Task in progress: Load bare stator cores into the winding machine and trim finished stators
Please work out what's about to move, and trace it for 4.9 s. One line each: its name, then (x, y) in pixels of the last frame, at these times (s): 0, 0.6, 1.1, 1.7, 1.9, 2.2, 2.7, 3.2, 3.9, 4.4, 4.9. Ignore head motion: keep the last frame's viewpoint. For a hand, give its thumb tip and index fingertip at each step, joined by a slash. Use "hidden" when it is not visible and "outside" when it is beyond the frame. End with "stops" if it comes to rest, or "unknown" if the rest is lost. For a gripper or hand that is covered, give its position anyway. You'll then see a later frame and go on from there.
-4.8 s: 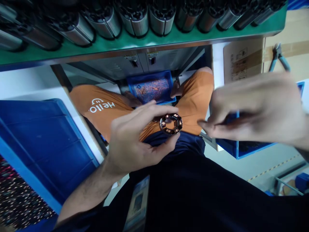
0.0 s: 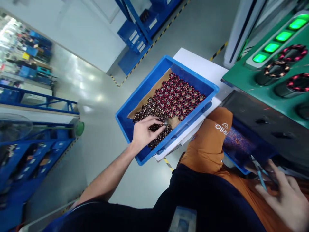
blue-handled wire cutters: (259, 170) (244, 166) (248, 172) (284, 210) outside outside outside outside outside outside (272, 184)
red-wound stator: (294, 86) (294, 86) (294, 86) (305, 116) outside (308, 198) outside (302, 181) outside (307, 177) (152, 110)
left hand: (164, 125)/(162, 124) (170, 124)/(167, 120) (229, 121)/(233, 114) outside outside outside outside outside outside outside (160, 119)/(154, 115)
right hand: (256, 180)/(269, 160) (242, 174)/(248, 158) (251, 184)/(251, 162) (278, 217)/(282, 193) outside outside outside outside (308, 225)/outside (293, 213)/outside (266, 193)/(293, 178)

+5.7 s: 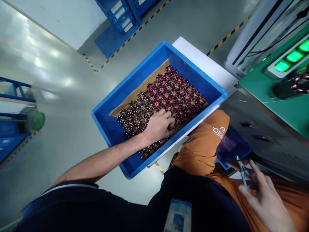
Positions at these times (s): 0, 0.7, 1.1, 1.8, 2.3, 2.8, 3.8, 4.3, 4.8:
blue-handled wire cutters: (242, 172) (243, 176) (254, 196) outside outside outside outside (264, 186) (242, 166)
copper-wound stator: (295, 86) (295, 86) (290, 88) outside outside outside outside (213, 136) (164, 130)
left hand: (173, 129)/(171, 126) (221, 109)/(220, 95) (298, 101)/(298, 89) outside outside outside outside (218, 150)/(213, 143) (166, 135)/(165, 131)
right hand: (240, 180)/(250, 162) (244, 186)/(248, 164) (254, 209)/(259, 185) outside outside outside (303, 231)/outside (255, 195)/(292, 183) (239, 174)/(254, 155)

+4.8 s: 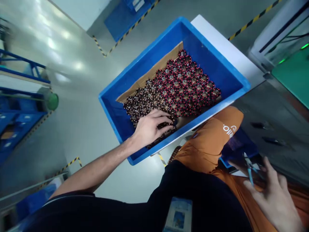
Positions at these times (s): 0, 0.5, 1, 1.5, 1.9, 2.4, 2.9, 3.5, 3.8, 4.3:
blue-handled wire cutters: (250, 168) (238, 162) (234, 163) (240, 169) (256, 191) outside outside outside outside outside
red-wound stator: outside outside outside outside outside outside outside (302, 223) outside outside
left hand: (173, 127)/(172, 123) (177, 126)/(174, 125) (175, 124)/(172, 116) (190, 117)/(185, 100) outside outside outside outside outside outside
right hand: (245, 177)/(265, 160) (236, 170)/(246, 154) (233, 170)/(238, 154) (241, 177)/(244, 159) (257, 204)/(257, 183) outside/(296, 223) outside outside outside outside

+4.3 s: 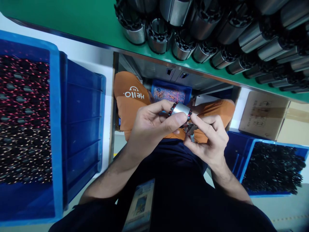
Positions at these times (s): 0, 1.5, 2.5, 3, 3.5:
blue-handled wire cutters: (190, 131) (176, 116) (153, 112) stops
red-wound stator: (181, 112) outside (59, 132) (67, 124) (66, 130)
left hand: (189, 116)/(183, 119) outside (59, 134)/(65, 130) (72, 133)/(74, 132) (60, 138)/(73, 129)
right hand: (188, 133)/(192, 113) (174, 126)/(178, 105) (152, 120)/(153, 105) stops

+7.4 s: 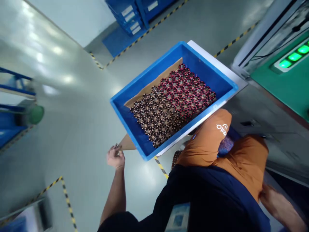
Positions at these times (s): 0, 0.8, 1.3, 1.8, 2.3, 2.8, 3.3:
brown cardboard sheet: (127, 142) (95, 131) outside (147, 132) (181, 132) (176, 117) (176, 115)
right hand: (257, 192)/(258, 195) (166, 180)/(160, 168) outside/(154, 218) (222, 135)/(220, 124) (221, 125)/(221, 119) (207, 115)/(211, 109) (205, 115)/(209, 110)

